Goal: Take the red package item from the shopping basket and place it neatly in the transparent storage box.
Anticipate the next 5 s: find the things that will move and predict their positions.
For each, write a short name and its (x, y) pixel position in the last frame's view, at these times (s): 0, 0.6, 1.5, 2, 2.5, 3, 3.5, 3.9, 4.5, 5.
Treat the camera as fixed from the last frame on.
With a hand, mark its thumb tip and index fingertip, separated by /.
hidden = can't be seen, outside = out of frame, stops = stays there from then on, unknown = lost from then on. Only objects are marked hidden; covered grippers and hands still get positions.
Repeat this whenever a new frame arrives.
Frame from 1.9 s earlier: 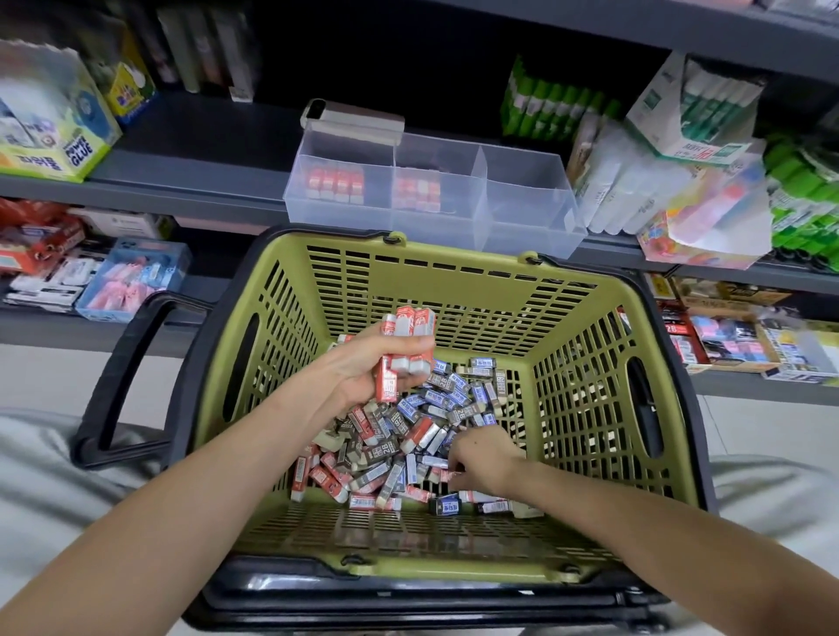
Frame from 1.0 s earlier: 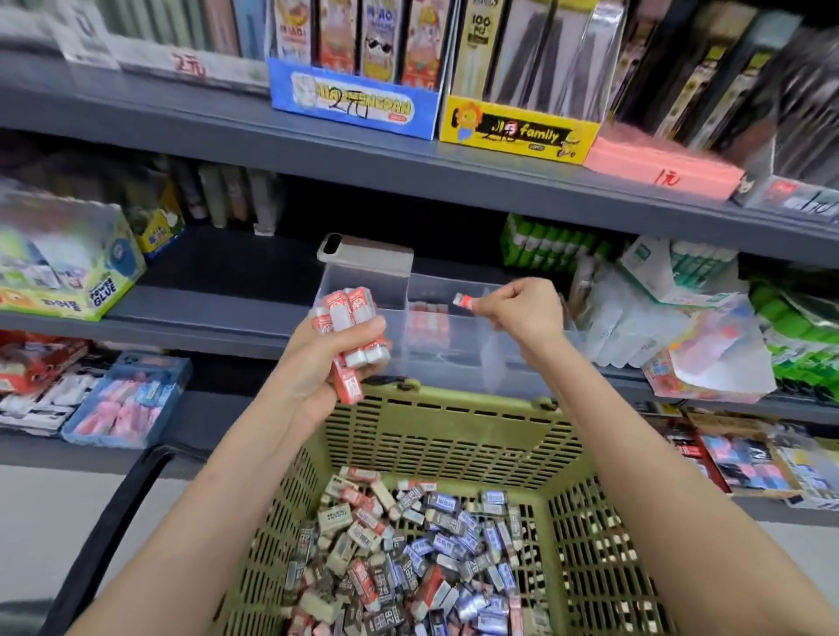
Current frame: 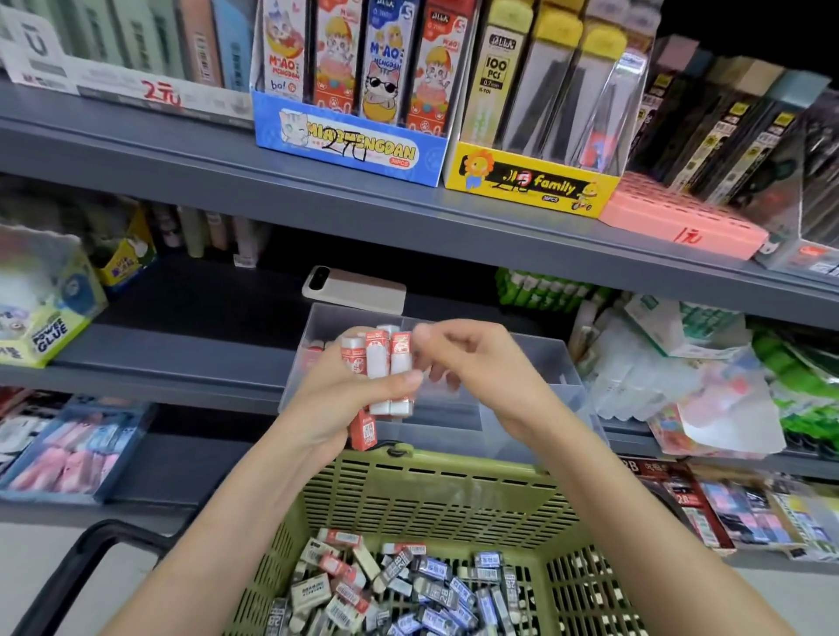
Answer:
bunch of red and white erasers: (378, 374) (394, 364) (380, 362) (393, 369) (375, 351) (391, 343) (392, 346) (387, 351) (382, 350) (380, 349)
red and white eraser: (401, 367) (447, 378) (465, 362) hidden hidden hidden hidden hidden hidden hidden
red and white eraser: hidden hidden hidden (418, 360) (476, 350) (471, 368) (467, 365) (465, 370) (465, 368) hidden
long red-sleeved eraser: (359, 404) (391, 404) (376, 401) (377, 402) (367, 387) (381, 377) (384, 379) (380, 385) stops
left hand: (426, 387)/(401, 338) (444, 366)/(432, 347) (425, 358)/(406, 336) (428, 358)/(438, 349) (414, 341)/(407, 341) (430, 335)/(422, 337) (432, 337)/(422, 339) (426, 341)/(419, 341) (420, 339)/(414, 338) (420, 337)/(412, 335)
right hand: (409, 331)/(404, 354) (449, 400)/(433, 338) (464, 359)/(469, 355) (427, 338)/(408, 331) (470, 348)/(473, 329) (466, 354)/(464, 340) (459, 354)/(459, 341) (451, 348)/(456, 331) (468, 341)/(464, 333) (442, 398)/(467, 379)

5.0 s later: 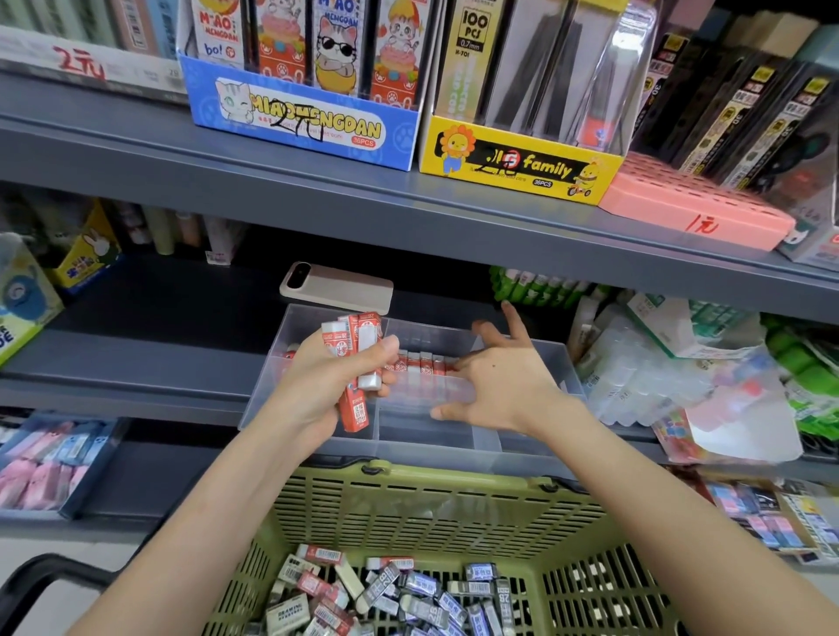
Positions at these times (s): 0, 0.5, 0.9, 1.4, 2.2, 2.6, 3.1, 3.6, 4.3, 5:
bunch of red and white erasers: (354, 357) (332, 389) (323, 398) (321, 381) (286, 354) (280, 353) (194, 348) (195, 347) (258, 370) hidden
red and white eraser: (368, 349) (347, 388) (339, 399) (412, 321) (394, 357) hidden hidden hidden hidden hidden
long red-sleeved eraser: (350, 395) (313, 423) (312, 427) (318, 409) (332, 362) (339, 359) (342, 313) (371, 370) stops
red and white eraser: hidden hidden hidden hidden hidden hidden hidden hidden (273, 352) (427, 346)
left hand: (397, 343)/(391, 339) (368, 344)/(386, 364) (361, 338)/(374, 373) (324, 303)/(344, 349) (323, 343)/(305, 319) (306, 330)/(304, 314) (209, 315)/(211, 314) (209, 315)/(205, 310) (256, 317)/(304, 315) (261, 314)/(307, 329)
right hand: (427, 407)/(457, 383) (360, 362)/(344, 338) (342, 387)/(328, 332) (410, 342)/(418, 349) (394, 336)/(402, 360) (346, 377)/(342, 371) (336, 323)/(327, 303) (359, 348)/(354, 339) (256, 319)/(253, 312) (425, 362)/(432, 364)

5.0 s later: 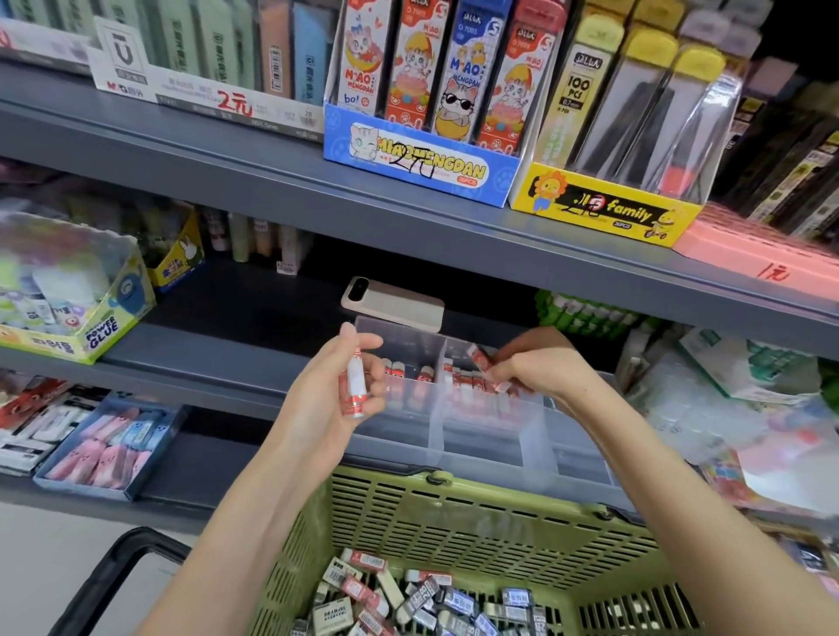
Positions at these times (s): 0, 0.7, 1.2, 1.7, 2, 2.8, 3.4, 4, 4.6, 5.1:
red and white eraser: (355, 383) (389, 375) (490, 370) (482, 372) hidden hidden hidden hidden hidden hidden
handful of red-sleeved erasers: hidden hidden hidden hidden hidden hidden outside outside outside (397, 608)
left hand: (352, 325)/(385, 341) (396, 346)/(399, 350) (414, 369)/(419, 373) (431, 405)/(424, 391) (423, 419)/(418, 410) (392, 540)/(398, 534) outside outside outside (441, 621)/(424, 591)
right hand: (483, 381)/(491, 384) (413, 331)/(404, 344) (498, 350)/(491, 354) (478, 373)/(484, 356) (521, 468)/(518, 462) (383, 610)/(389, 598) outside outside outside outside

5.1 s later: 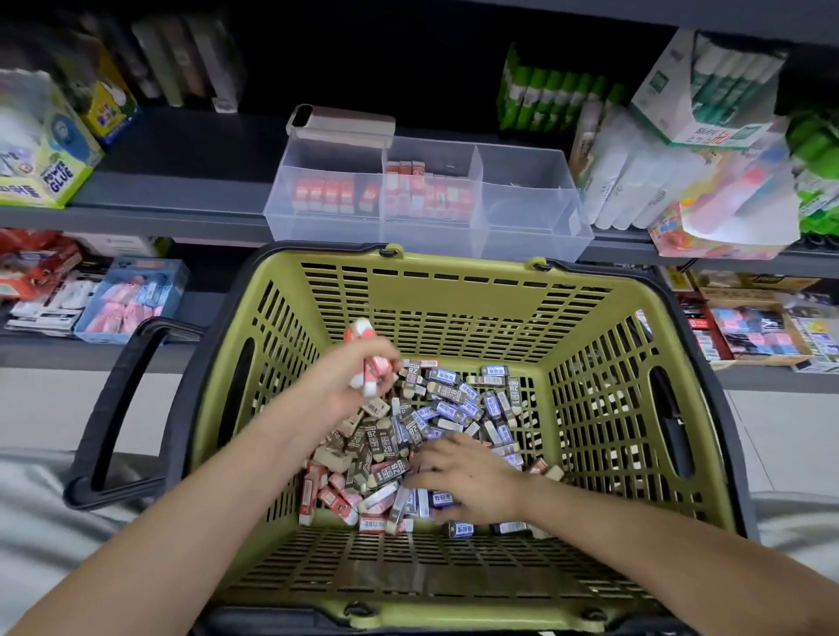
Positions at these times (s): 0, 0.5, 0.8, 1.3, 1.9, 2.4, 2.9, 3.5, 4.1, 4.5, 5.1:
handful of red-sleeved erasers: (367, 357) (343, 319) (356, 324) (370, 328) (363, 326) (367, 324) (362, 324) (368, 320) (344, 224) (332, 175) (326, 172)
red and white eraser: hidden (461, 465) (461, 465) (461, 465) (461, 465) (461, 465) (449, 456) (392, 278) (429, 118) (412, 136) hidden
red and white eraser: hidden hidden hidden hidden hidden hidden hidden hidden (387, 222) (371, 167) (372, 158)
red and white eraser: hidden hidden hidden hidden hidden hidden hidden hidden (378, 245) (370, 194) (365, 185)
left hand: (402, 359)/(389, 346) (382, 315)/(374, 308) (395, 323)/(386, 314) (411, 326)/(395, 326) (406, 322)/(393, 319) (410, 320)/(391, 317) (403, 321)/(392, 318) (411, 318)/(396, 298) (370, 204)/(355, 192) (351, 153)/(334, 141) (348, 143)/(333, 132)
right hand: (432, 509)/(407, 471) (471, 435)/(464, 407) (471, 478)/(450, 446) (470, 467)/(459, 424) (482, 469)/(453, 449) (474, 468)/(430, 447) (478, 467)/(453, 434) (379, 336)/(409, 307) (445, 138)/(456, 172) (441, 154)/(451, 180) (435, 137)/(456, 180)

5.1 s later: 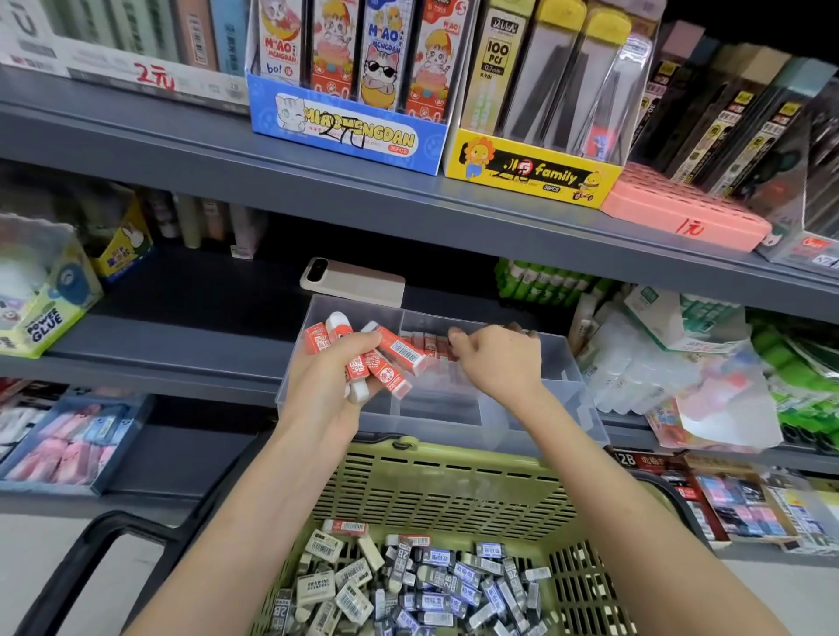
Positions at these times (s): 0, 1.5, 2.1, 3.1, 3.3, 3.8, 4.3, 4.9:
handful of red-sleeved erasers: (349, 357) (349, 349) (346, 354) (261, 341) (264, 348) (264, 345) (272, 344) (280, 341)
red and white eraser: (387, 372) (397, 371) (470, 355) hidden hidden hidden hidden hidden
long red-sleeved eraser: hidden hidden hidden (390, 318) (376, 331) (378, 334) (373, 346) hidden
left hand: (377, 335)/(360, 316) (394, 336)/(380, 330) (394, 338)/(374, 333) (261, 297)/(272, 315) (273, 316)/(274, 318) (279, 313)/(280, 317) (289, 313)/(291, 315) (290, 298)/(311, 315)
right hand: (454, 321)/(471, 361) (382, 391)/(396, 373) (470, 343)/(491, 345) (392, 305)/(401, 292) (374, 316)/(377, 308) (383, 313)/(386, 306) (369, 329)/(373, 326) (310, 317)/(304, 318)

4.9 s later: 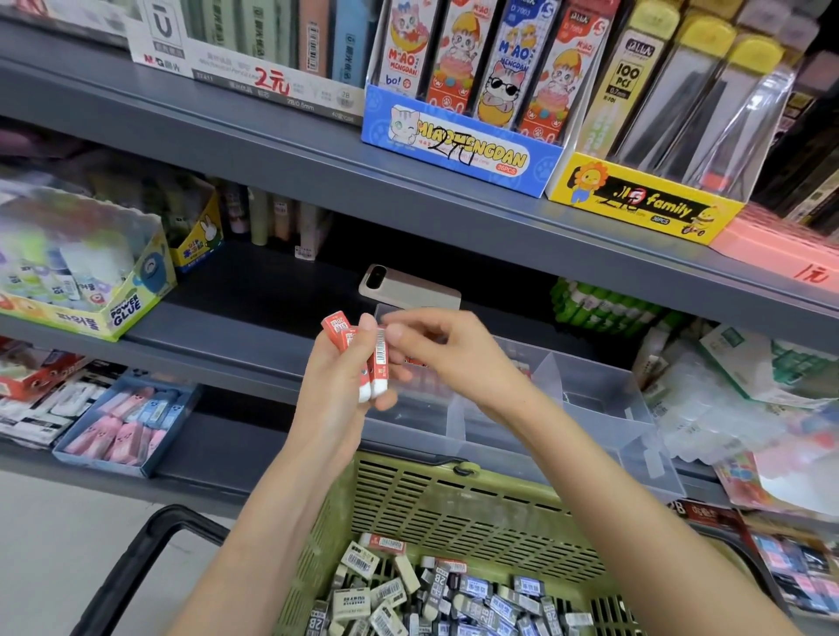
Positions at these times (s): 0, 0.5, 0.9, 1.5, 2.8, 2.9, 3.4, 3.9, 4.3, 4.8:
handful of red-sleeved erasers: (355, 351) (288, 338) (311, 342) (331, 337) hidden hidden hidden hidden hidden hidden
long red-sleeved eraser: (379, 363) (405, 331) (376, 346) stops
long red-sleeved eraser: hidden hidden hidden hidden (334, 333) (340, 330) (368, 340) (419, 338) (405, 350) (403, 351)
left hand: (371, 310)/(385, 327) (311, 307)/(312, 331) (313, 327)/(317, 317) (346, 322)/(336, 321) (330, 322)/(362, 317) (340, 317)/(363, 306) (360, 319)/(368, 349) (359, 323)/(369, 321) (370, 341)/(372, 329) (370, 347)/(368, 340)
right hand: (386, 329)/(377, 329) (418, 334)/(424, 328) (387, 348)/(393, 350) (399, 331)/(384, 326) (390, 343)/(406, 349) (383, 346)/(406, 347) (405, 330)/(373, 302) (411, 329)/(415, 332) (416, 351)/(422, 345) (463, 389)/(457, 390)

